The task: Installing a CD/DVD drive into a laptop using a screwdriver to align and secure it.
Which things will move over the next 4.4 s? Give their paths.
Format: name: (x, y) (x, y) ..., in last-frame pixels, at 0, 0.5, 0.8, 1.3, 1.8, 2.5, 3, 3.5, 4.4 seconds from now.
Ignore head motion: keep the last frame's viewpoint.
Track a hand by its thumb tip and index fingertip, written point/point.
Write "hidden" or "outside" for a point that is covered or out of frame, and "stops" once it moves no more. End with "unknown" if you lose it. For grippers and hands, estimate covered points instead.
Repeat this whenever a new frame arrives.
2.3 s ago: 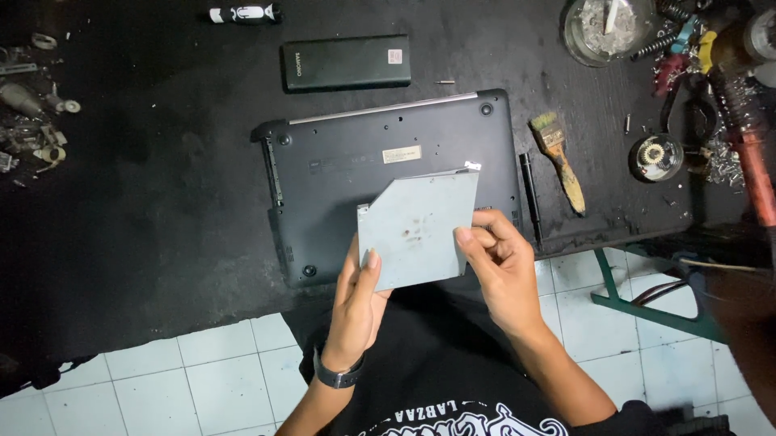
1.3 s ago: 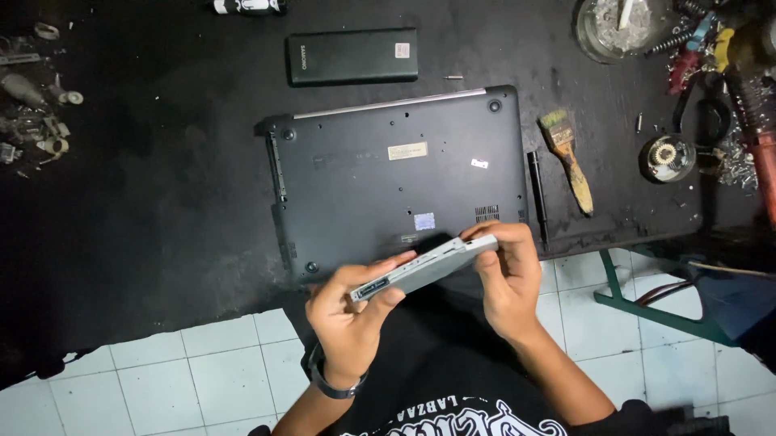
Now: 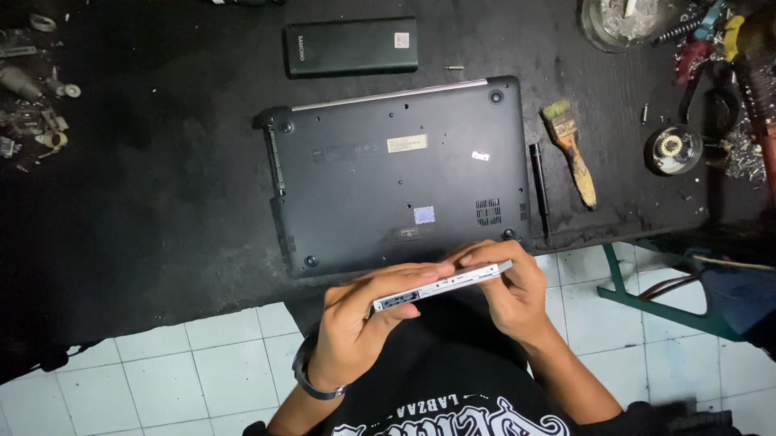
silver CD/DVD drive: (443, 286) (434, 258) (453, 241) (446, 265) (450, 266) (445, 267) (426, 254) (428, 281) (425, 272)
left hand: (415, 305)/(433, 274) (420, 311)/(402, 239) (413, 276)/(405, 260) (404, 271)/(412, 262) (412, 290)/(434, 260) (378, 289)/(432, 259) (361, 266)/(388, 252) (371, 266)/(415, 245) (373, 269)/(417, 244)
right hand: (481, 270)/(467, 264) (476, 255)/(469, 249) (492, 238)/(478, 210) (489, 267)/(471, 251) (502, 258)/(476, 242) (437, 270)/(424, 279) (451, 290)/(418, 298) (453, 252)/(430, 262) (447, 261)/(427, 256)

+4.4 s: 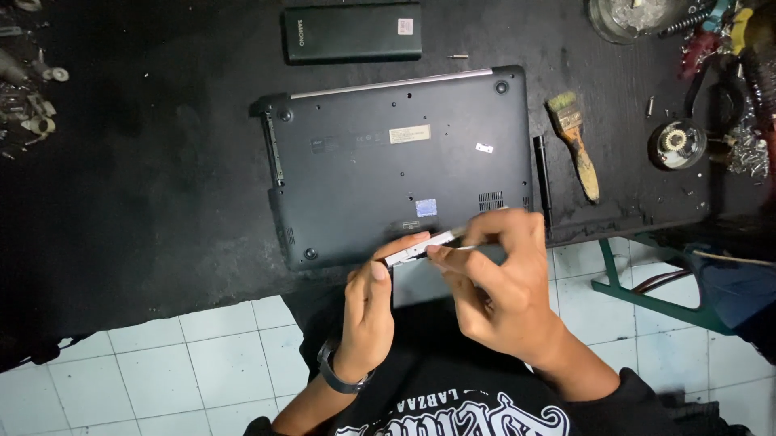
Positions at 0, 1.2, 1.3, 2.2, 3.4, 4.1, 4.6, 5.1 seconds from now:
silver CD/DVD drive: (430, 266) (422, 258) (410, 258) (395, 267) (417, 287) (399, 256) (384, 265) (393, 252)
left hand: (378, 263)/(422, 238) (371, 273)/(393, 243) (350, 273)/(377, 243) (354, 264)/(364, 262) (406, 294)/(405, 279) (362, 258)/(349, 242) (344, 257)/(326, 259) (369, 265)/(356, 251)
right hand: (453, 255)/(434, 250) (443, 240)/(485, 208) (474, 239)/(481, 209) (452, 257)/(460, 250) (462, 282)/(449, 273) (452, 265)/(453, 259) (462, 266)/(452, 261) (455, 238)/(448, 237)

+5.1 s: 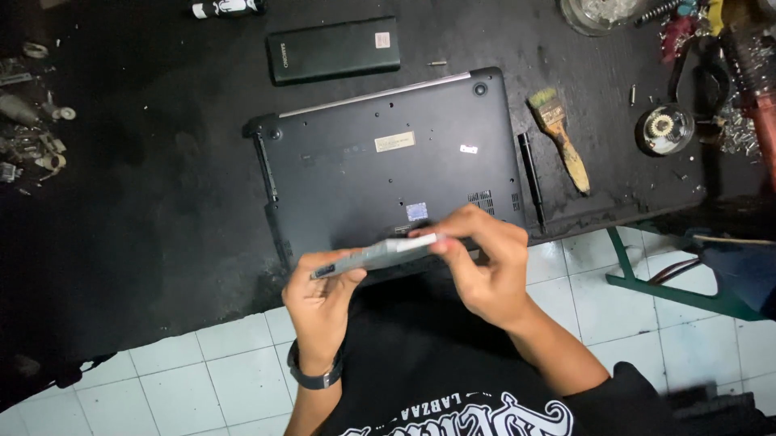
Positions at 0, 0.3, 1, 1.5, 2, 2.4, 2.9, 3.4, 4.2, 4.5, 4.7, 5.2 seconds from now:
silver CD/DVD drive: (378, 256) (380, 260) (398, 247) (342, 222) (350, 211) (349, 207) (361, 202) stops
black precision screwdriver: (532, 179) (532, 179) (532, 179) (532, 168) (541, 166) (539, 150) (508, 109) (505, 108) (509, 140) (495, 192) (492, 196) (497, 206)
left hand: (359, 271)/(346, 258) (329, 270)/(347, 253) (367, 265)/(372, 246) (324, 254)/(319, 224) (320, 239)/(303, 206) (328, 237)/(283, 193) (343, 242)/(300, 194) (337, 228)/(305, 186) (313, 223)/(311, 209) (406, 248)/(402, 224) (398, 242)/(398, 240) (404, 251)/(398, 240)
right hand: (432, 237)/(427, 237) (425, 241)/(410, 233) (439, 230)/(432, 232) (529, 176)/(541, 169) (540, 169)/(552, 171) (537, 157)/(579, 103) (491, 112)/(567, 74) (487, 109)/(560, 86) (491, 138)/(581, 111) (475, 195)/(568, 148) (468, 204)/(564, 151) (466, 216)/(574, 172)

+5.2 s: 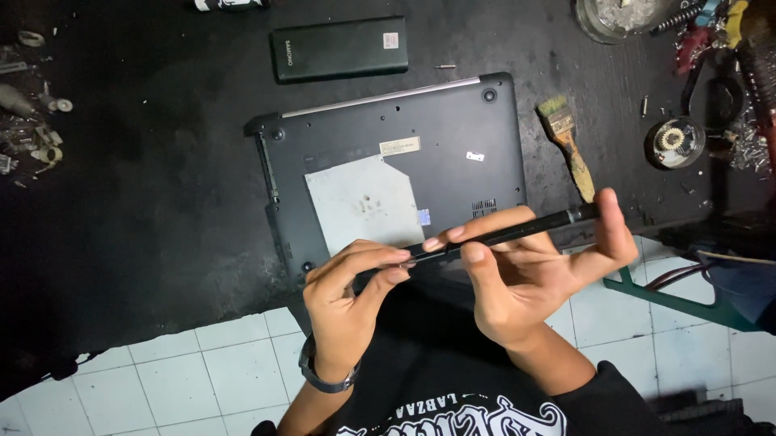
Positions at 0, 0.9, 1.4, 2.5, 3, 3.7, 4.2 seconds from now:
silver CD/DVD drive: (365, 207) (365, 207) (365, 207) (358, 221) (358, 222) (286, 221) (303, 216)
black precision screwdriver: (507, 234) (506, 287) (500, 279) (443, 203) stops
left hand: (408, 268)/(402, 257) (405, 269)/(397, 266) (406, 267)/(399, 255) (348, 261)/(325, 252) (352, 262)/(329, 257) (251, 239)/(268, 223) (267, 236)/(283, 221)
right hand: (473, 239)/(589, 205) (452, 285)/(447, 268) (438, 280)/(452, 262) (442, 205)/(467, 152) (440, 205)/(464, 150) (451, 202)/(469, 149) (449, 204)/(467, 148)

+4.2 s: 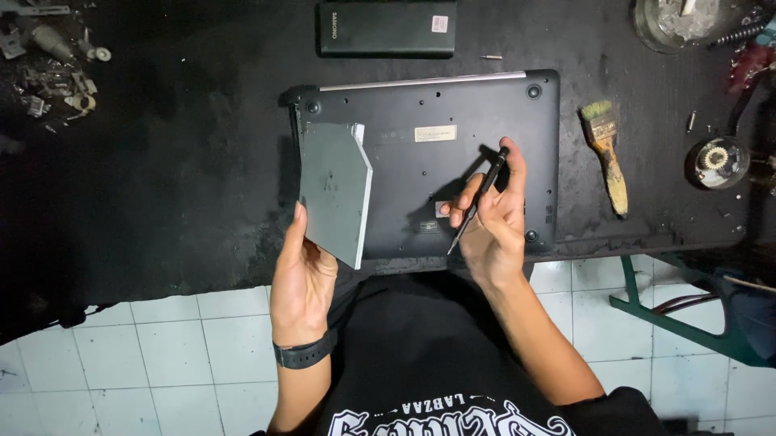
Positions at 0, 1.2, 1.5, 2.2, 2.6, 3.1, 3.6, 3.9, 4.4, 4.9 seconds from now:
silver CD/DVD drive: (335, 191) (383, 205) stops
black precision screwdriver: (479, 199) (482, 145) (484, 144) (470, 151) (460, 155) (444, 164) (442, 163) (436, 170) (440, 166) (435, 161)
left hand: (295, 207)/(312, 195) (377, 242)/(329, 186) (381, 238)/(334, 183) (386, 226)/(361, 177) (413, 221)/(404, 174) stops
right hand: (484, 196)/(509, 142) (460, 151)/(540, 117) (460, 151)/(544, 113) (450, 154)/(519, 123) (440, 158)/(497, 129) (435, 172)/(469, 149) (434, 169)/(463, 145) (426, 178)/(447, 163) (415, 178)/(452, 150) (421, 162)/(442, 144)

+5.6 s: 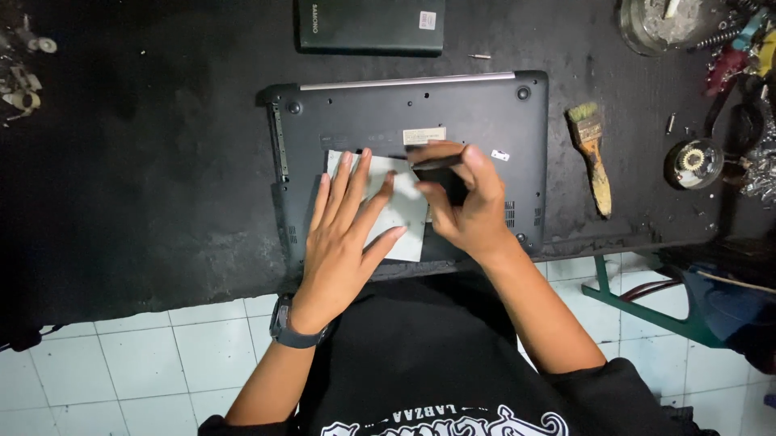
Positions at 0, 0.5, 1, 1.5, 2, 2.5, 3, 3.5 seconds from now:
silver CD/DVD drive: (377, 206) (377, 207) (377, 207) (375, 209) (384, 188) (407, 194) stops
black precision screwdriver: (439, 162) (431, 172) (431, 168) (554, 149) (547, 131) (557, 130) (604, 238) (621, 289)
left hand: (405, 227)/(397, 180) (407, 227)/(396, 179) (407, 226)/(397, 179) (401, 230)/(392, 177) (411, 208)/(393, 150) (398, 205)/(400, 178) (471, 272)/(474, 247) (469, 278)/(467, 274)
right hand: (413, 176)/(465, 141) (417, 177)/(441, 163) (421, 168)/(439, 154) (540, 145)/(641, 158) (518, 132)/(607, 112) (521, 128)/(618, 108) (573, 239)/(714, 213) (574, 272)/(745, 296)

